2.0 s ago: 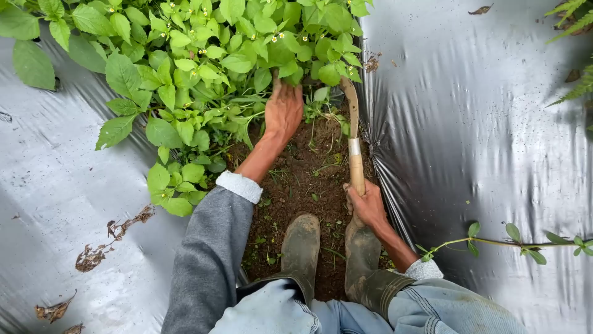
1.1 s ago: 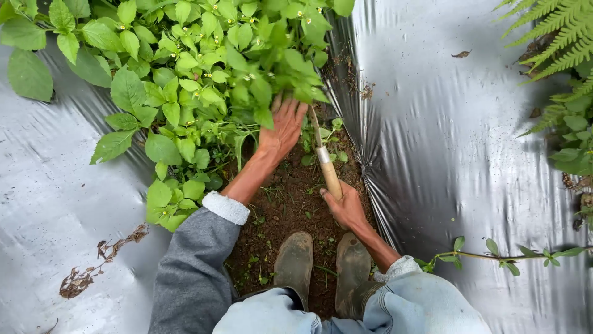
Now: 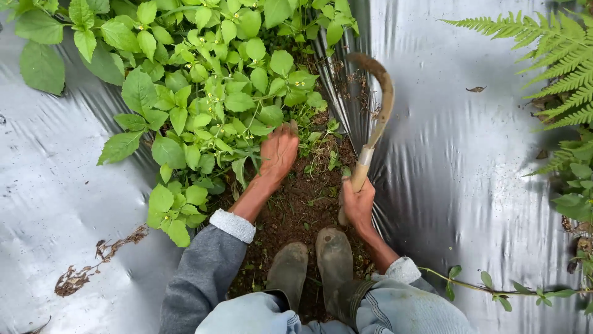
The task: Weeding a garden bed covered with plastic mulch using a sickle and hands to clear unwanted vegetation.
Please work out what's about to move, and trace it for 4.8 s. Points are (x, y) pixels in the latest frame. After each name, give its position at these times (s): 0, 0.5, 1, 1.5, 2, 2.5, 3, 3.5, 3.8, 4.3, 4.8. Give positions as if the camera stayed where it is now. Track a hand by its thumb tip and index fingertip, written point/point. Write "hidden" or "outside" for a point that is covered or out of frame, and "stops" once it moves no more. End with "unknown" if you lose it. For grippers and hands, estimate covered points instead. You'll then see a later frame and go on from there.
curved sickle with wooden handle: (369, 148) (364, 172) (377, 155) (340, 159) (363, 167) (348, 160) (323, 188) (331, 165) (330, 164) (323, 155) (318, 151)
bunch of leafy green weeds and grass: (236, 139) (235, 139) (232, 138) (230, 141) (227, 151) (222, 162) (212, 177) stops
left hand: (288, 135)/(289, 133) (286, 143)/(291, 130) (280, 139)/(286, 126) (274, 141)/(279, 127) (263, 159)/(271, 142) (250, 190)/(256, 168) (236, 207)/(237, 190) (263, 211)/(255, 169) (253, 200)/(258, 171) (251, 197)/(255, 177) (250, 196)/(255, 176)
right hand: (344, 176)/(344, 187) (352, 211)/(355, 214) (350, 180)/(349, 188) (329, 195)/(331, 199) (343, 203)/(345, 208) (332, 198)/(332, 203) (324, 226)/(326, 233) (331, 190)/(323, 204) (330, 188)/(321, 203) (317, 181)/(309, 192) (317, 175)/(307, 186)

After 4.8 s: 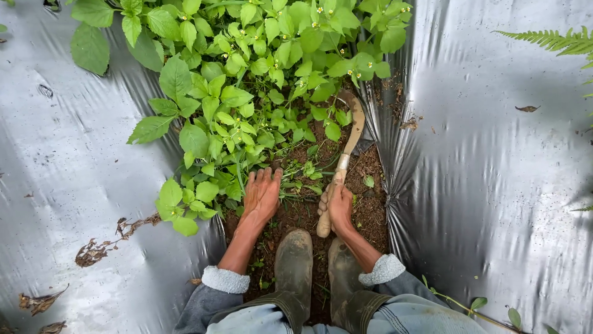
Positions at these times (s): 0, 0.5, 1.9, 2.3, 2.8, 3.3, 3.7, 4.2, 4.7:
curved sickle with wooden handle: (345, 156) (337, 159) (335, 138) (332, 136) (322, 159) (341, 140) (329, 140) (334, 165) (331, 178)
left hand: (270, 194)/(277, 174) (271, 192)/(277, 175) (275, 188)/(274, 181) (272, 189)/(273, 184) (274, 193)/(275, 178) (273, 195)/(273, 180) (276, 193)/(274, 179) (273, 198)/(279, 175) (294, 158)/(319, 142)
right hand: (340, 181)/(329, 190) (335, 182)/(325, 197) (334, 160)/(327, 170) (332, 157)/(324, 172) (328, 180)/(326, 200) (340, 163)/(333, 177) (331, 163)/(323, 178) (342, 188)/(340, 205) (339, 200)/(339, 220)

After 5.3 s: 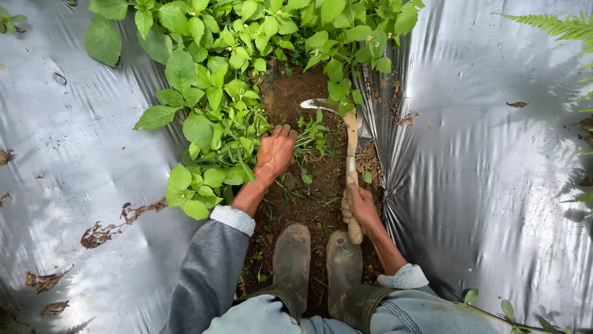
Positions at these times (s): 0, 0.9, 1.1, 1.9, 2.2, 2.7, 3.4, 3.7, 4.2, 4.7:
curved sickle with wooden handle: (351, 160) (350, 156) (335, 171) (352, 162) (357, 168) (343, 184) (389, 166) (386, 163) (373, 158) (360, 157)
bunch of leafy green weeds and grass: (244, 150) (240, 165) (238, 165) (249, 190) (252, 190) (252, 180) (278, 145) (266, 159) (257, 161) (224, 195)
left hand: (285, 146)/(292, 139) (280, 180)/(284, 159) (281, 184)/(283, 158) (286, 217)/(285, 191) (291, 219)/(295, 192) (286, 208)/(298, 179) (336, 143)/(337, 140) (306, 174)/(306, 177) (280, 178)/(301, 152) (237, 225)/(244, 209)
right hand: (351, 181)/(344, 199) (347, 182)/(340, 198) (343, 193)/(341, 210) (351, 186)/(348, 205) (357, 191)/(353, 208) (351, 203)/(352, 224) (383, 189)/(375, 207) (381, 186)/(373, 204) (375, 182)/(367, 195) (357, 188)/(357, 196)

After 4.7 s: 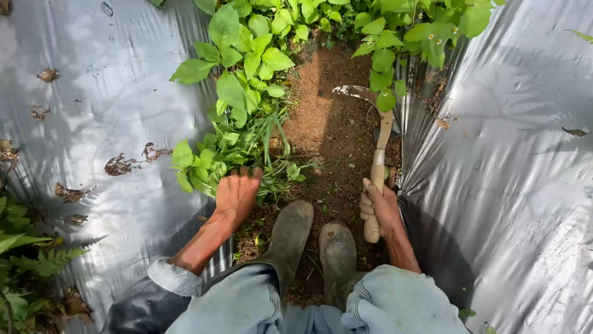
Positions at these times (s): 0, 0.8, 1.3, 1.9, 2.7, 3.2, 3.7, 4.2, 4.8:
curved sickle with wooden handle: (379, 152) (358, 141) (334, 166) (338, 149) (333, 140) (320, 138) (327, 126) (314, 133) (308, 120)
bunch of leafy green weeds and grass: (237, 158) (266, 172) (268, 171) (266, 172) (271, 169) (271, 168) (271, 164) stops
left hand: (243, 189)/(254, 176) (286, 198)/(284, 177) (287, 195)/(286, 178) (287, 193)/(287, 183) (290, 195)/(290, 185) (291, 197)/(292, 181) stops
right hand: (367, 182)/(365, 190) (344, 168)/(345, 181) (334, 195)/(339, 202) (333, 181)/(335, 187) (333, 175)/(335, 179) (324, 171)/(327, 175) (321, 153)/(321, 159) (321, 156)/(321, 169) (310, 138)/(310, 158)

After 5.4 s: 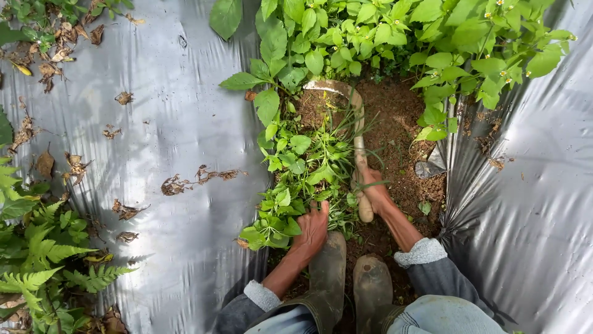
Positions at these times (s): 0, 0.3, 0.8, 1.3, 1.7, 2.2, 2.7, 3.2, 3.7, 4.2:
curved sickle with wooden handle: (359, 141) (350, 142) (362, 151) (356, 159) (347, 145) (370, 185) (412, 173) (368, 187) (382, 169) (352, 184)
bunch of leafy green weeds and grass: (303, 183) (303, 183) (303, 183) (302, 183) (300, 182) (285, 175) (293, 173) (301, 203) (302, 202) (298, 199)
left hand: (321, 217)/(325, 200) (322, 218)/(324, 201) (322, 219)/(325, 202) (323, 220)/(325, 202) (321, 221)/(324, 201) (308, 178)/(318, 159) (295, 172)/(298, 166) (314, 224)/(316, 212) (307, 235)/(307, 214) (312, 231)/(301, 203)
right hand: (360, 161)/(354, 177) (352, 161)/(352, 181) (365, 171)/(361, 191) (359, 179)/(360, 198) (354, 165)/(354, 188) (377, 207)/(381, 227) (406, 197)/(399, 216) (377, 201)/(382, 221) (377, 192)/(379, 213) (360, 203)/(367, 219)

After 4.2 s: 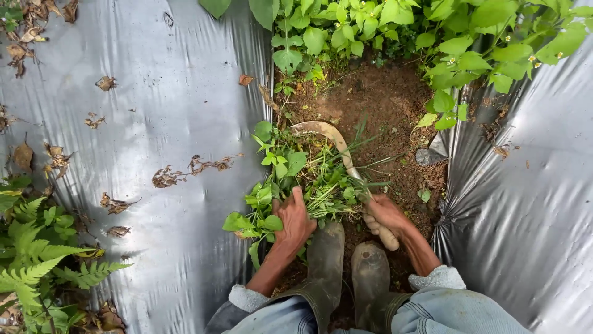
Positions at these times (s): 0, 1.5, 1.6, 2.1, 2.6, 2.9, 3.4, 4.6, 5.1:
curved sickle with wooden handle: (353, 173) (388, 172) (388, 171) (389, 170) (387, 172) (388, 172) (389, 176) (369, 174) (381, 169)
bunch of leafy green weeds and grass: (297, 187) (312, 196) (302, 192) (294, 186) (311, 192) (291, 161) (291, 158) (314, 191) (318, 187)
left hand: (311, 220)/(300, 192) (319, 197)/(320, 189) (304, 193)/(303, 178) (290, 189)/(280, 171) (309, 207)/(307, 196) (290, 150)/(293, 136) (294, 141)/(294, 139) (320, 194)/(324, 183) (314, 193)/(325, 179)
right hand: (361, 192)/(368, 208) (383, 196)/(388, 214) (382, 195)/(390, 215) (381, 195)/(388, 213) (379, 197)/(385, 212) (380, 198)/(385, 214) (379, 202)/(387, 217) (369, 189)/(374, 201) (382, 193)/(383, 208)

